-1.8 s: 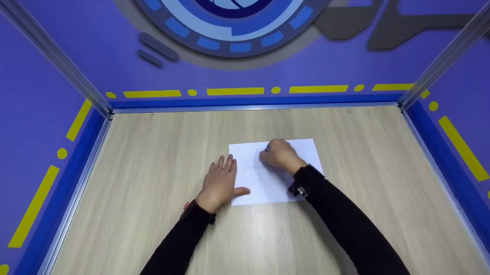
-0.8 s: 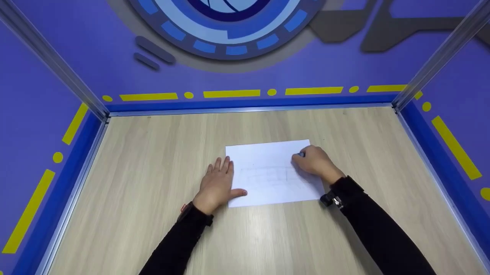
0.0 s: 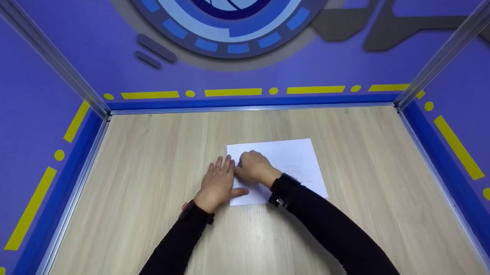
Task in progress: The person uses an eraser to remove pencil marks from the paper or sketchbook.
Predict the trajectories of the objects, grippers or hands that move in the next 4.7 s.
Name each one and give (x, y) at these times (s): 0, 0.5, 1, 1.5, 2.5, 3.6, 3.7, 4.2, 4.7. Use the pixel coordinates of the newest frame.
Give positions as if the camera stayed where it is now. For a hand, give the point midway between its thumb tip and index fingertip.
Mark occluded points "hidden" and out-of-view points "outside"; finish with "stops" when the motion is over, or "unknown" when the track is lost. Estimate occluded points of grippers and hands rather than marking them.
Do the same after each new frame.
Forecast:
small blue eraser: (240, 163) (261, 161) (303, 161) (314, 161) (261, 161) (292, 159) (299, 159) (312, 159) (292, 158)
right hand: (243, 173) (263, 171) (303, 171) (316, 171) (263, 169) (295, 167) (301, 168) (314, 167) (291, 167)

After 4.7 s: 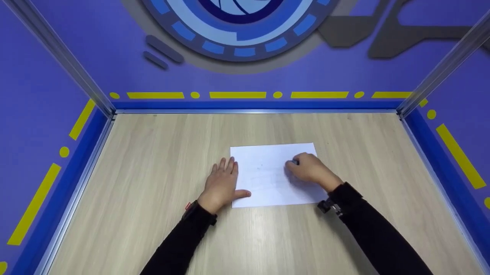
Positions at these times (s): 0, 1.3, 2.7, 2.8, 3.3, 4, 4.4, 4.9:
small blue eraser: (295, 162) (307, 165) (247, 169) (247, 169) (286, 168) (310, 166) (256, 172) (260, 170)
right hand: (294, 171) (306, 177) (251, 179) (249, 179) (288, 178) (310, 175) (257, 181) (263, 180)

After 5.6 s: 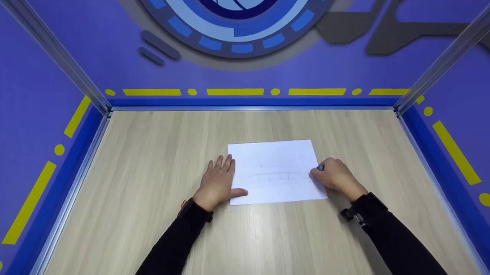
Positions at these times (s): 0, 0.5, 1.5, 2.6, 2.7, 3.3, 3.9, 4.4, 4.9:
small blue eraser: (320, 167) (281, 168) (313, 168) (241, 171) (242, 172) (307, 168) (305, 168) (244, 173) (281, 169)
right hand: (321, 177) (280, 178) (311, 178) (244, 182) (245, 182) (307, 178) (306, 177) (247, 183) (282, 180)

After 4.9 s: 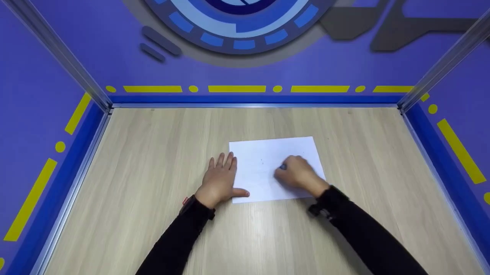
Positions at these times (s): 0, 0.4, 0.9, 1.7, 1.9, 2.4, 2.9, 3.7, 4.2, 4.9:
small blue eraser: (283, 167) (322, 165) (290, 167) (279, 169) (313, 167) (320, 165) (253, 173) (321, 168) (300, 170) (266, 174)
right hand: (284, 178) (323, 176) (290, 177) (281, 180) (311, 178) (321, 175) (256, 183) (319, 179) (302, 177) (270, 183)

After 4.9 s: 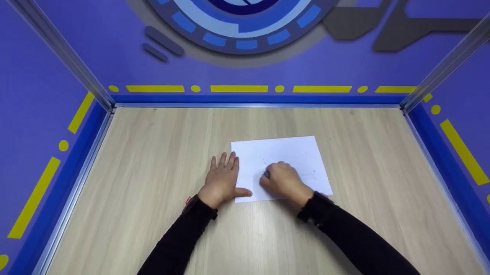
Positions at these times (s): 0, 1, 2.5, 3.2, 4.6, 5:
small blue eraser: (267, 174) (291, 173) (329, 172) (266, 177) (292, 177) (253, 182)
right hand: (272, 183) (293, 181) (331, 181) (270, 184) (294, 184) (256, 190)

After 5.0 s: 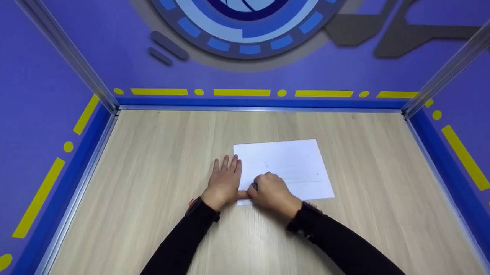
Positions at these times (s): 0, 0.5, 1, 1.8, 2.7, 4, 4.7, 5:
small blue eraser: (255, 185) (303, 179) (329, 177) (265, 183) (328, 178) (299, 174) (321, 171) (282, 168)
right hand: (258, 193) (306, 187) (332, 185) (269, 191) (331, 186) (302, 183) (321, 178) (286, 176)

